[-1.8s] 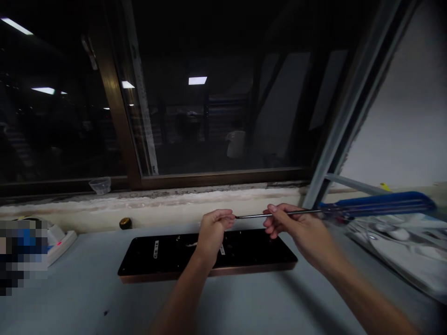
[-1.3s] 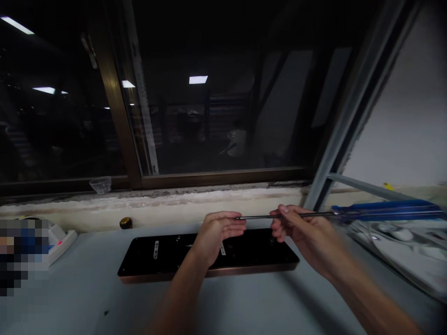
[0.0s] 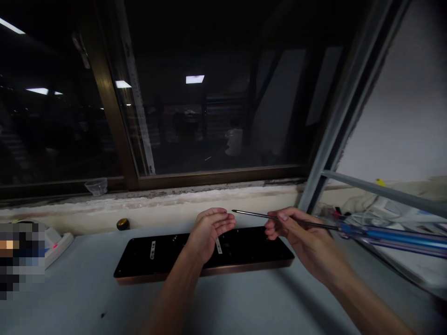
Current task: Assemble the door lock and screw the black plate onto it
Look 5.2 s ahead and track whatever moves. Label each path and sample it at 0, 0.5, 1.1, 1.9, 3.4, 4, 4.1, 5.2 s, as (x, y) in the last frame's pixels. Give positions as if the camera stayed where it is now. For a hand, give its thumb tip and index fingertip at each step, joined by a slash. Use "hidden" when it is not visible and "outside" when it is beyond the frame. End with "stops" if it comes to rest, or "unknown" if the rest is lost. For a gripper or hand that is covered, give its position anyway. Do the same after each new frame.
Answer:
blue-handled screwdriver: (339, 229) (332, 239) (338, 227) (281, 187) (238, 181) (264, 162) (317, 155) (319, 257)
small screw: (233, 210) (228, 214) (233, 220) (240, 228) hidden hidden hidden hidden
left hand: (227, 214)/(226, 212) (228, 212)/(227, 211) (233, 214)/(237, 216) (220, 222)/(229, 218) (220, 221)/(229, 217) (220, 221)/(228, 217) (220, 221)/(228, 218) (106, 333)/(120, 321)
right hand: (279, 215)/(270, 219) (270, 222)/(263, 224) (276, 217)/(266, 220) (250, 198)/(254, 215) (230, 200)/(231, 197) (246, 180)/(256, 186) (270, 169)/(281, 177) (282, 221)/(270, 219)

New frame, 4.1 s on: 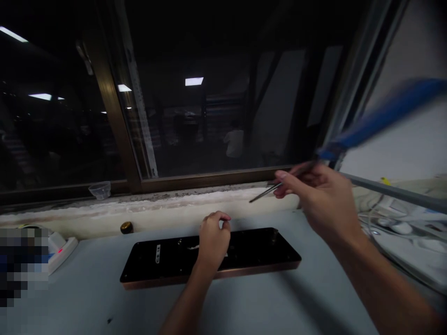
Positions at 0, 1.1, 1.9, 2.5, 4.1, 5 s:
blue-handled screwdriver: (323, 156) (327, 259) (326, 256) (386, 276) (437, 231) (303, 192)
small screw: hidden hidden hidden (253, 203) (283, 247) hidden
left hand: (224, 223)/(232, 220) outside/(127, 327) (150, 304)/(156, 302) (228, 230)/(229, 227) (240, 269)/(234, 235) (241, 283)/(233, 238)
right hand: (274, 171)/(286, 178) (287, 223)/(275, 220) (287, 222)/(272, 221) (295, 232)/(286, 224) (335, 202)/(323, 237) (283, 227)/(295, 238)

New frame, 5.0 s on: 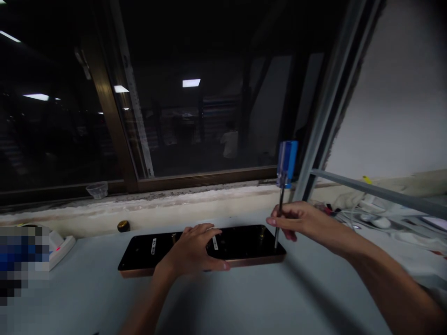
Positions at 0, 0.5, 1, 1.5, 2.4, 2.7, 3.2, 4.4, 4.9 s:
blue-handled screwdriver: (283, 188) (281, 191) (292, 189) (294, 187) (351, 183) (310, 231) (307, 231) (327, 227) (308, 212)
left hand: (228, 271)/(223, 233) (229, 270)/(223, 232) (228, 265)/(219, 231) (228, 268)/(222, 233) (229, 267)/(221, 232) (225, 269)/(222, 241) outside (148, 236)/(148, 231) (167, 197)/(163, 190)
right hand: (266, 220)/(276, 229) (265, 221)/(271, 225) (265, 216)/(279, 221) (274, 218)/(277, 221) (290, 206)/(296, 207) (275, 210)/(266, 209) (269, 213)/(260, 212) (284, 205)/(274, 204) (241, 204)/(219, 197)

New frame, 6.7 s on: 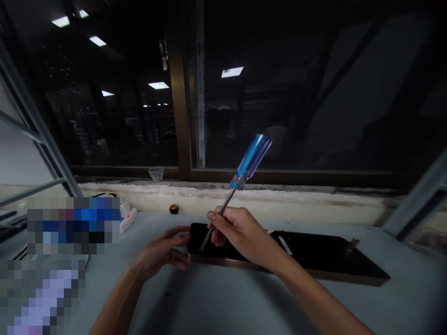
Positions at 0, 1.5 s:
blue-handled screwdriver: (234, 188) (197, 195)
left hand: (190, 236)/(192, 231) (191, 246)/(192, 234)
right hand: (208, 214)/(210, 233) (184, 228)/(191, 233)

